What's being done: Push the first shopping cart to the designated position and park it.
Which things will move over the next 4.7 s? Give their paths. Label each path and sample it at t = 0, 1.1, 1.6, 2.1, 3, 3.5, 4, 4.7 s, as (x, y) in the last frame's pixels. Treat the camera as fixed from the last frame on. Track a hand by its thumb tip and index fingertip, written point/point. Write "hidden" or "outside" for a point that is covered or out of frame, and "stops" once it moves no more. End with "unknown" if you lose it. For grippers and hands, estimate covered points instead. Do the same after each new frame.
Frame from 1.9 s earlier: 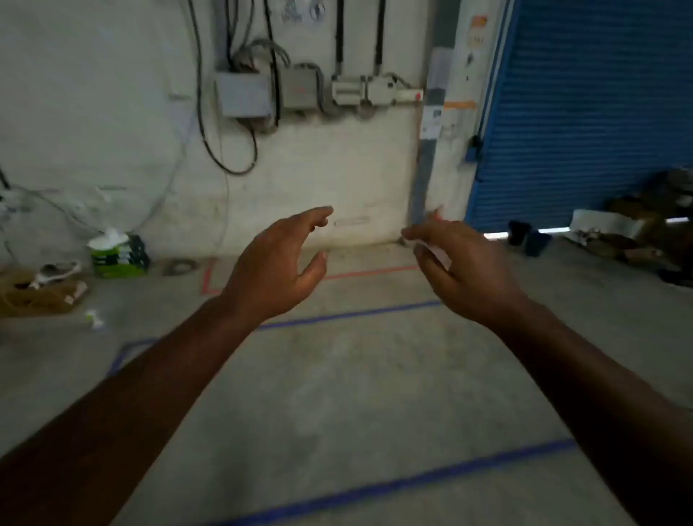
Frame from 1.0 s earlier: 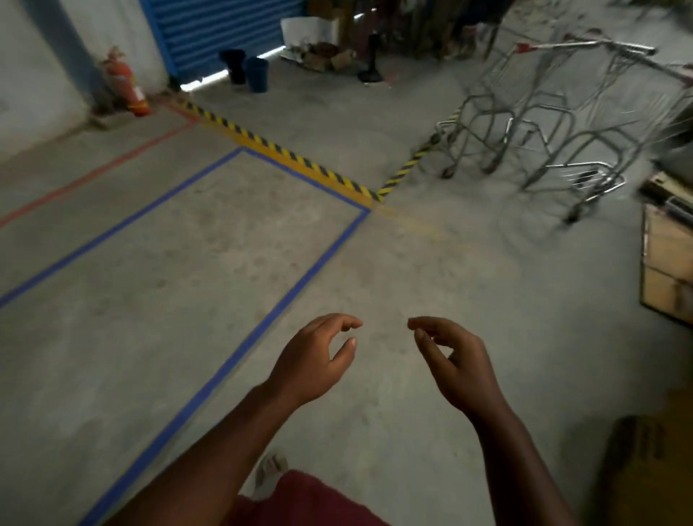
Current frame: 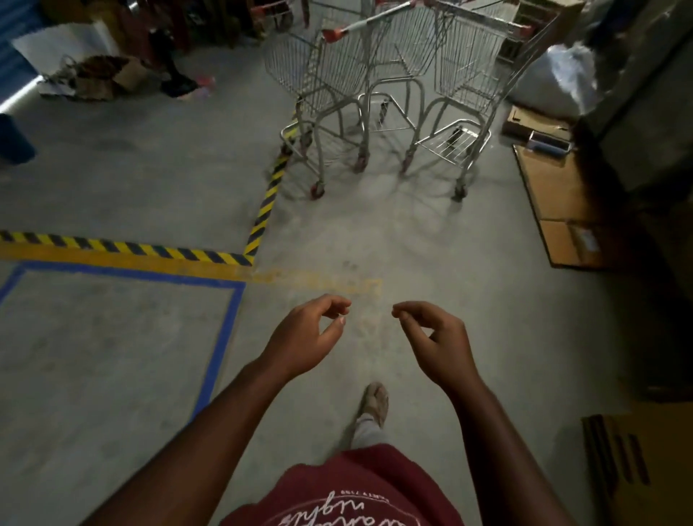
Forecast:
wire shopping cart with white handle label: (323, 87) (323, 87) (320, 70) (310, 79) (301, 103) (303, 135) (304, 179) (272, 310)
left hand: (341, 319)/(346, 306) (384, 50)/(386, 45) (359, 24)/(349, 28) (347, 27)/(337, 36) (346, 57)/(336, 66) (385, 93)/(375, 102) (429, 150)/(419, 163) (476, 287)/(470, 307)
right hand: (403, 316)/(395, 313) (401, 43)/(396, 38) outside (372, 26)/(368, 28) (375, 54)/(369, 54) (404, 83)/(399, 82) (444, 131)/(432, 131) (457, 218)/(441, 209)

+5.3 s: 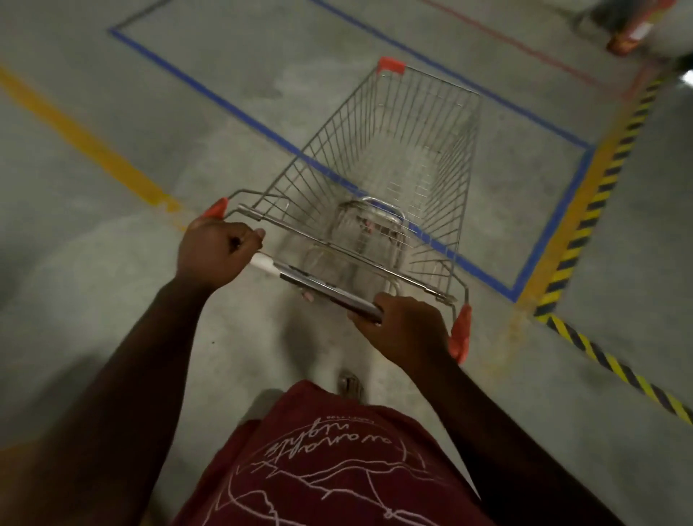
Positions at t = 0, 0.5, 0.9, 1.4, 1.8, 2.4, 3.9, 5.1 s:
wire shopping cart with white handle label: (379, 195) (207, 71) outside outside outside outside outside outside
left hand: (259, 227)/(253, 244) (139, 109)/(145, 130) (65, 35)/(74, 60) outside outside outside outside outside
right hand: (349, 311)/(378, 316) (253, 153)/(260, 178) (174, 67)/(192, 98) outside/(125, 4) outside outside outside outside

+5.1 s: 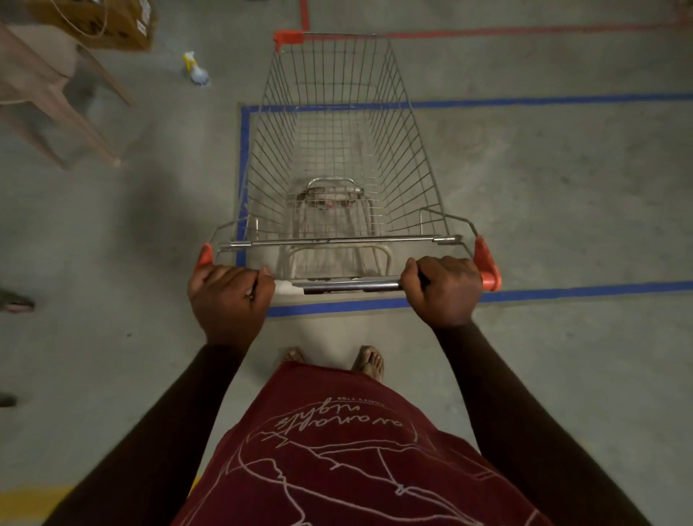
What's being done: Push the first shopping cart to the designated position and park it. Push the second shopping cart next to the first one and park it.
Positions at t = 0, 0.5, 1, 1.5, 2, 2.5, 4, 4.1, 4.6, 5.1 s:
wire shopping cart with white handle label: (336, 176) (338, 176) (337, 177) (335, 182) (348, 189) (341, 217) hidden hidden hidden hidden
left hand: (252, 261)/(250, 287) (259, 264)/(254, 289) (256, 263)/(252, 283) (261, 263)/(256, 283) (263, 264)/(263, 269) (376, 323)/(390, 303) outside outside outside outside
right hand: (418, 254)/(422, 278) (419, 255)/(422, 279) (404, 267)/(404, 270) (408, 261)/(409, 266) (408, 261)/(410, 268) (447, 343)/(452, 324) outside outside outside outside

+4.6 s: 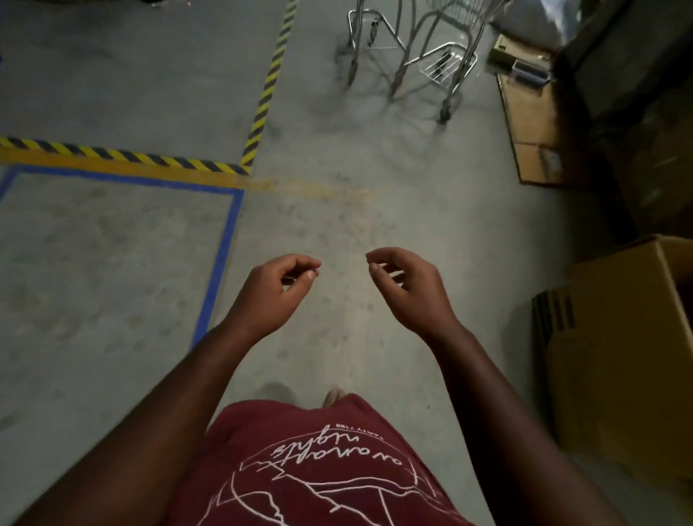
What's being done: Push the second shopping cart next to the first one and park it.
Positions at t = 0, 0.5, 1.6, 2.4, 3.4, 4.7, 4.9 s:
wire shopping cart with plain chrome handle: (377, 27) (377, 27) (377, 27) outside outside outside outside
left hand: (311, 274)/(319, 266) (346, 83)/(351, 77) outside outside outside outside outside
right hand: (375, 266)/(368, 259) (388, 74)/(382, 74) outside outside outside outside outside

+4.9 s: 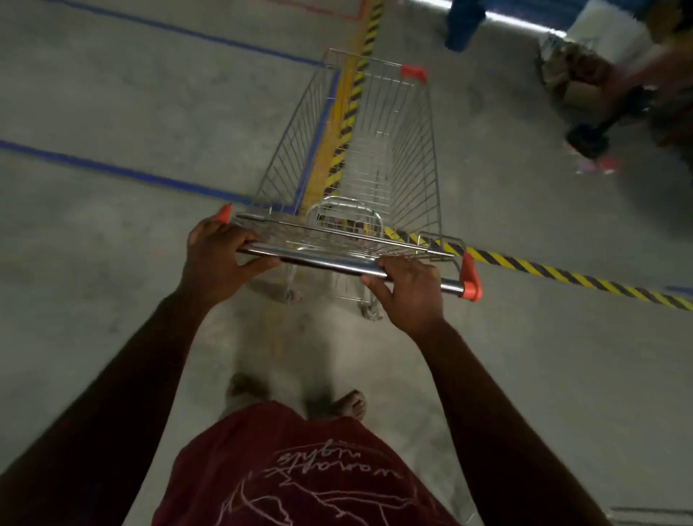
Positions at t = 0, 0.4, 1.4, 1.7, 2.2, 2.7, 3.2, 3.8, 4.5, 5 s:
wire shopping cart with plain chrome handle: (360, 184) (73, 197) outside outside outside outside outside outside outside outside
left hand: (275, 259)/(255, 245) (50, 298)/(38, 287) outside outside outside outside outside outside outside outside
right hand: (366, 274)/(377, 266) (168, 293)/(191, 278) outside outside outside outside outside outside outside outside

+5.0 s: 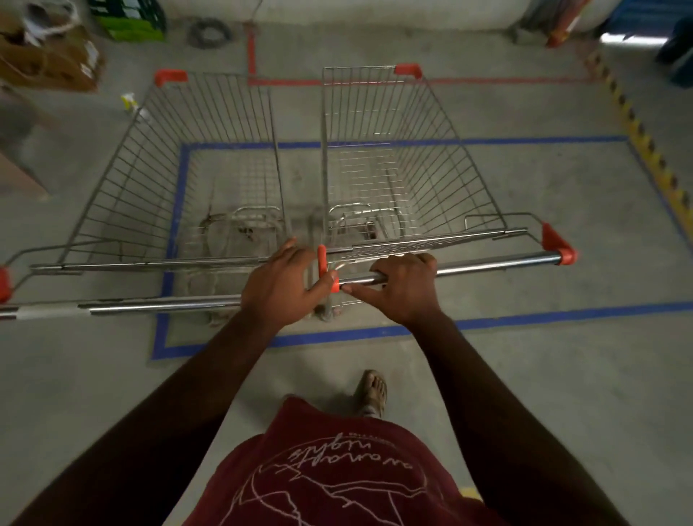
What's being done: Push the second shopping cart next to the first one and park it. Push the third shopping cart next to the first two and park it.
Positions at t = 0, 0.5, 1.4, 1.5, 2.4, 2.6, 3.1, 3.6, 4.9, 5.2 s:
wire shopping cart with plain chrome handle: (392, 187) (397, 186) (396, 190) (395, 192) (385, 195) (382, 196) (377, 198) (442, 218) hidden hidden
left hand: (331, 275)/(314, 261) (322, 264)/(313, 258) (335, 298)/(304, 249) (333, 299)/(304, 244) (316, 301)/(293, 247) (317, 300)/(294, 249) (326, 301)/(313, 260) (486, 336)/(499, 318) outside outside
right hand: (346, 285)/(377, 278) (368, 275)/(388, 265) (377, 282)/(401, 280) (376, 283)/(400, 281) (366, 286)/(389, 284) (367, 286)/(390, 285) (393, 294)/(409, 266) (536, 342)/(545, 317) outside outside

